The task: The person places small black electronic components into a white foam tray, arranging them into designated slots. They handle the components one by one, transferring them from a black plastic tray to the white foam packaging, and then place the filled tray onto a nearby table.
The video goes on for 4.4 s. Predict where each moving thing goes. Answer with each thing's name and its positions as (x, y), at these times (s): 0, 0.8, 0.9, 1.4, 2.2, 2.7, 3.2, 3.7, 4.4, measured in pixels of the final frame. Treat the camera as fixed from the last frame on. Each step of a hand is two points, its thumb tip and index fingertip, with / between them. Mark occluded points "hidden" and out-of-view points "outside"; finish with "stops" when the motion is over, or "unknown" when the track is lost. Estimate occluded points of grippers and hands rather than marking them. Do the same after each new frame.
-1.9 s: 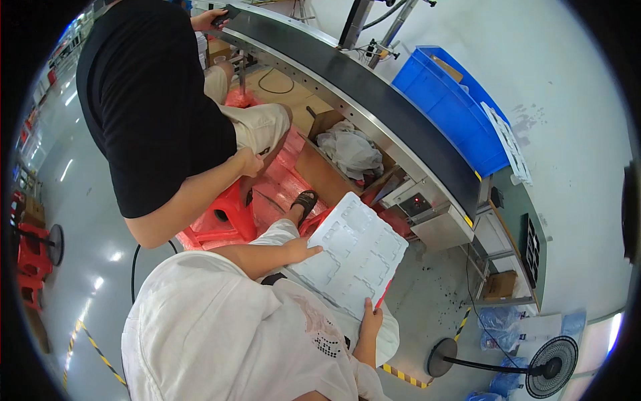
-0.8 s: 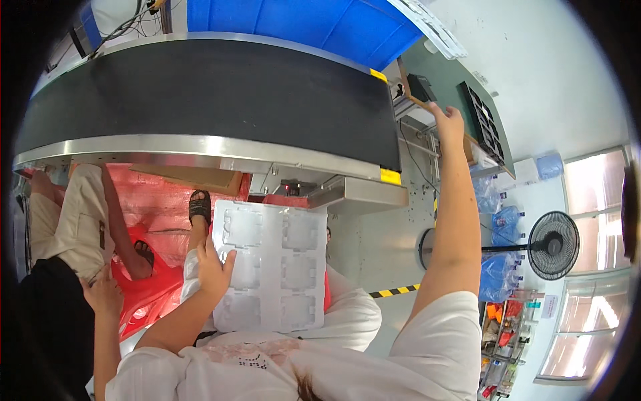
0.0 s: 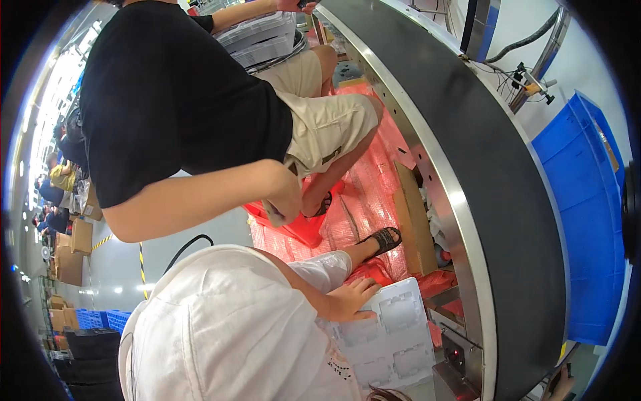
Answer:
white six-slot tray: (389, 336) (369, 342) stops
black L-shaped component: hidden hidden hidden hidden (325, 331) (401, 309) (399, 315) stops
black L-shaped component: hidden hidden hidden hidden hidden (327, 322) (414, 352) stops
black L-shaped component: hidden hidden hidden hidden hidden hidden (323, 322) (373, 370) (371, 372)
left hand: (373, 316)/(379, 285) (370, 365)/(387, 332) (372, 362)/(348, 373) (339, 337)/(339, 356) (349, 305)/(347, 332) (344, 313)/(341, 330) stops
right hand: (566, 365)/(563, 368) outside outside/(361, 390) (295, 367)/(300, 334) (316, 345)/(351, 327) (394, 321)/(427, 306) (400, 359)/(435, 350) (368, 380)/(398, 365) (406, 352)/(418, 365)

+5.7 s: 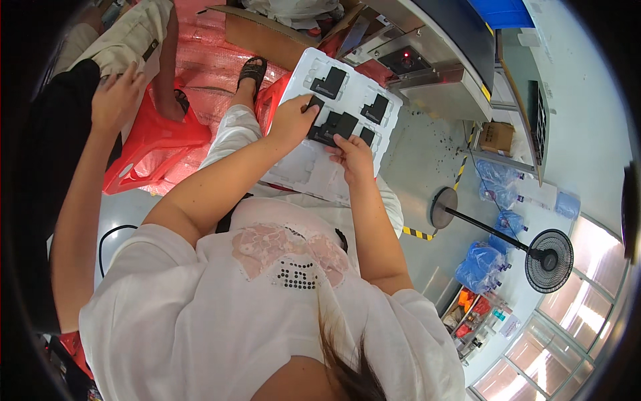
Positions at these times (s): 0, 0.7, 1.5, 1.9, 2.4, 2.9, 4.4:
black L-shaped component: (339, 128) (355, 182) (360, 183) stops
black L-shaped component: hidden hidden (301, 107) (291, 108) (289, 158) (295, 165) (294, 165)
left hand: (317, 108)/(313, 98) (303, 127)/(325, 113) (290, 123)/(301, 99) (281, 113)/(270, 101) (278, 161)/(265, 167) (296, 150)/(284, 145) (334, 114)/(331, 87)
right hand: (337, 135)/(337, 139) (348, 192)/(354, 191) (312, 134)/(331, 113) (307, 121)/(333, 119) (314, 129)/(330, 123) (325, 134)/(333, 119) (357, 123)/(374, 109)

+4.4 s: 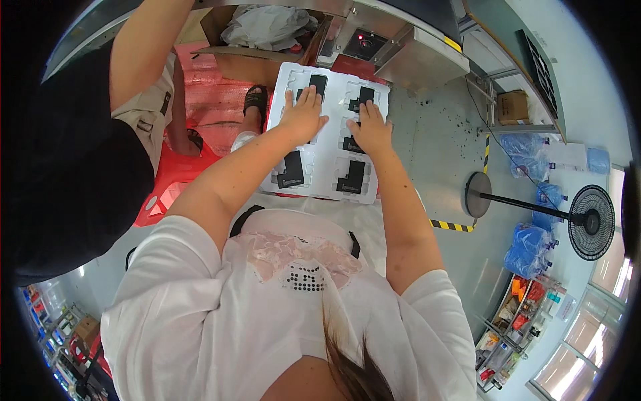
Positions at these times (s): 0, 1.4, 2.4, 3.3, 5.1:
white six-slot tray: (327, 133) (327, 133) (321, 133) (455, 234) (547, 74)
black L-shaped component: (316, 86) (316, 86) (316, 86) (500, 208) (562, 78)
black L-shaped component: (364, 97) (364, 97) (364, 97) (497, 247) (564, 101)
black L-shaped component: (352, 142) (352, 142) (352, 142) (472, 264) (552, 89)
black L-shaped component: (353, 177) (353, 177) (353, 177) (449, 285) (537, 74)
black L-shaped component: (300, 128) (300, 128) (300, 128) (470, 222) (551, 65)
black L-shaped component: (291, 170) (291, 170) (291, 170) (437, 240) (537, 50)
left hand: (325, 118)/(316, 94) (274, 179)/(281, 161) (270, 149)/(279, 163) (429, 190)/(416, 201) (515, 2)/(487, 12)
right hand: (351, 121)/(365, 104) (348, 190)/(359, 174) (391, 147)/(363, 161) (470, 273)/(455, 272) (543, 97)/(545, 116)

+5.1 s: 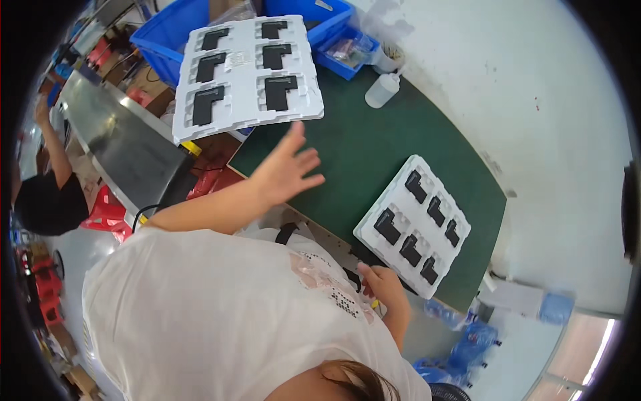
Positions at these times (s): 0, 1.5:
white six-slot tray with label: (245, 73) (415, 224)
left hand: (296, 126)/(303, 142) (369, 200)/(366, 191)
right hand: (363, 263)/(367, 285) (449, 229)/(463, 228)

